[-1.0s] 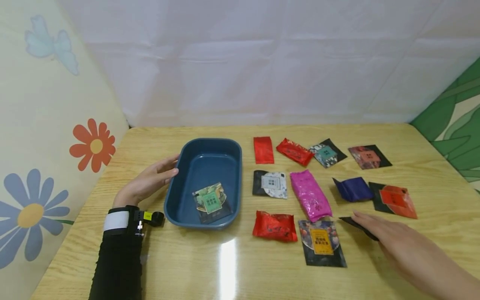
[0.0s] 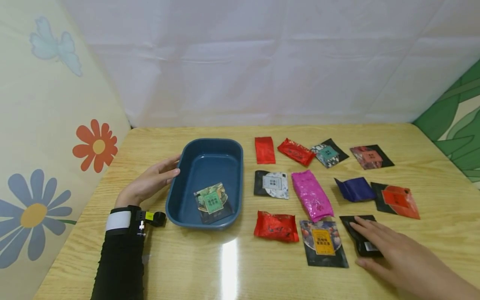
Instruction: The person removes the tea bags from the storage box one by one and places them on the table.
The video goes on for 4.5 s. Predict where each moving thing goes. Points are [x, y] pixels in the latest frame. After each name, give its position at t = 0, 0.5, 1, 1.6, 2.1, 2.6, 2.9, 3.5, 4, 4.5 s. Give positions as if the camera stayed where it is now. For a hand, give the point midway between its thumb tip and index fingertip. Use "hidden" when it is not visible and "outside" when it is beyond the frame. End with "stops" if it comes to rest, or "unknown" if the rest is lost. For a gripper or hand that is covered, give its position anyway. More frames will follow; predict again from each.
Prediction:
right hand: [360, 243] [359, 243] [333, 227] [303, 210] [279, 203] [260, 197] [249, 195] [230, 193] [219, 195] [209, 198]

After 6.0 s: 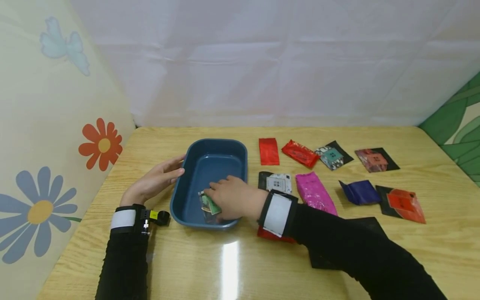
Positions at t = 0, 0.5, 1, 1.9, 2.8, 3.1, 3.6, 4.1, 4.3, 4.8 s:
black tea sachet with green label: [215, 204] [213, 205] [211, 205] [215, 200] [239, 205] [253, 210] [272, 216] [289, 220] [297, 222] [314, 227]
right hand: [220, 207] [216, 207] [215, 191] [224, 199] [252, 209] [265, 214] [284, 217] [299, 223] [308, 227] [324, 230]

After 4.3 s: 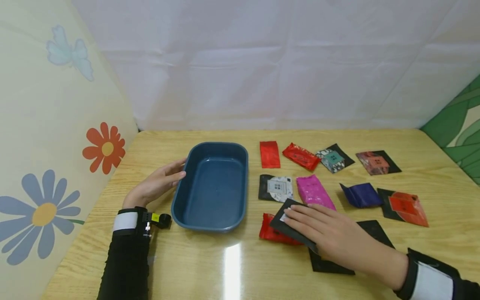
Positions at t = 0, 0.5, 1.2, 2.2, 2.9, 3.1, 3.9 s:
black tea sachet with green label: [297, 224] [314, 229] [336, 235] [408, 240] [426, 242] [420, 244] hidden
right hand: [309, 229] [325, 232] [350, 237] [422, 243] [442, 244] [427, 257] unknown

